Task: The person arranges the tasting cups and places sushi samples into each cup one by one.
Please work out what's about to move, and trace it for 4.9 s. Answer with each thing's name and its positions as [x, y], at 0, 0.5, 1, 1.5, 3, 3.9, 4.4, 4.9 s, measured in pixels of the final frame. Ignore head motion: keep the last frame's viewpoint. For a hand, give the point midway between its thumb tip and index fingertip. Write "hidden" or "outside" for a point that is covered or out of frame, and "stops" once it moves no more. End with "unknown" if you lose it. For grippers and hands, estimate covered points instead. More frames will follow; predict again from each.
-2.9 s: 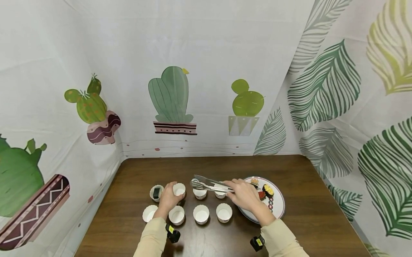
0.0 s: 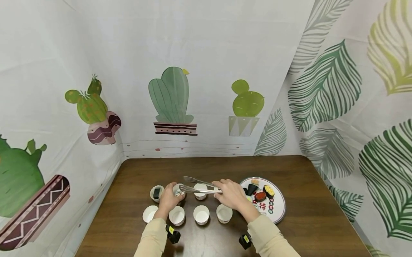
metal tongs: [202, 187] [212, 188] [223, 191] [239, 196] [274, 213] stops
right hand: [215, 190] [225, 191] [238, 197] [254, 202] [290, 223] stops

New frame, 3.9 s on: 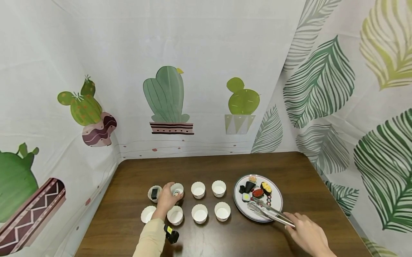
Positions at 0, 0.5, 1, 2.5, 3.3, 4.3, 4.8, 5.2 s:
metal tongs: [270, 212] [270, 212] [272, 211] [271, 209] [266, 206] [255, 198] [249, 194] [244, 192]
sushi roll with red center: [253, 203] [253, 203] [253, 203] [253, 199] [247, 196] [237, 190] [231, 186] [226, 183]
left hand: [179, 189] [179, 189] [179, 190] [184, 181] [197, 185] [201, 189] stops
right hand: [288, 221] [288, 222] [290, 221] [287, 218] [282, 214] [271, 207] [264, 202] [259, 200]

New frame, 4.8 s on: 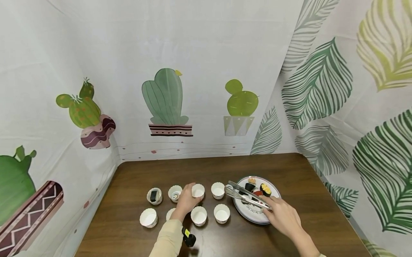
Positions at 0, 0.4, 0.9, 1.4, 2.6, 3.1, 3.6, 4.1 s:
metal tongs: [248, 196] [243, 194] [234, 190] [224, 188] [214, 189] stops
sushi roll with red center: [230, 188] [225, 185] [217, 183] [208, 182] [198, 187] [198, 187] [198, 188] [199, 193]
right hand: [263, 204] [258, 202] [250, 197] [239, 195] [228, 193] stops

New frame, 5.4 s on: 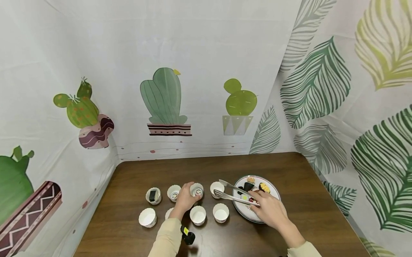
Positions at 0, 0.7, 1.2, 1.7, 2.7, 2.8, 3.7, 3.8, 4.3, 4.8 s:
metal tongs: [236, 194] [252, 200] [258, 202] stops
right hand: [252, 200] [267, 206] [274, 210] [276, 212] stops

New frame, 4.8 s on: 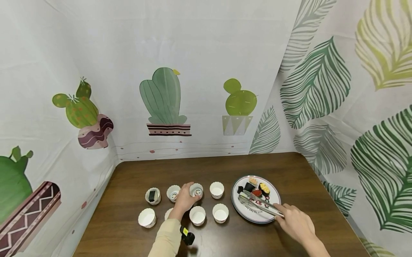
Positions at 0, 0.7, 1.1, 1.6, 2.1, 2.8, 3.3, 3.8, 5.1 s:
metal tongs: [261, 204] [262, 203] [262, 203] [263, 202] [263, 202] [262, 201] [260, 199] [257, 197] [241, 191]
sushi roll with green center: [243, 196] [244, 195] [244, 194] [244, 194] [244, 193] [243, 192] [240, 190] [238, 188] [223, 184]
left hand: [198, 190] [198, 190] [199, 187] [203, 184] [210, 183] [218, 186] stops
right hand: [277, 211] [279, 211] [279, 211] [280, 210] [280, 210] [279, 209] [275, 207] [272, 205] [256, 198]

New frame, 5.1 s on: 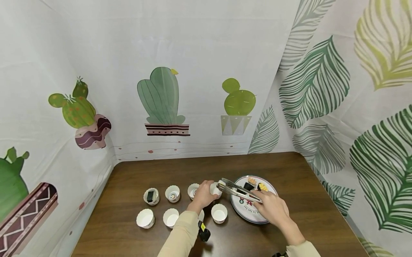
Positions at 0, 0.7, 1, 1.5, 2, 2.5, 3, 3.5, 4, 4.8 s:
metal tongs: [239, 191] [234, 191] [234, 191] [236, 191] [240, 191] [247, 194] [252, 196] [251, 196] [252, 198] [253, 200]
sushi roll with green center: [222, 184] [217, 187] [215, 189] stops
right hand: [255, 198] [249, 197] [249, 196] [251, 197] [256, 198] [262, 200] [267, 201] [267, 201] [268, 203] [269, 206]

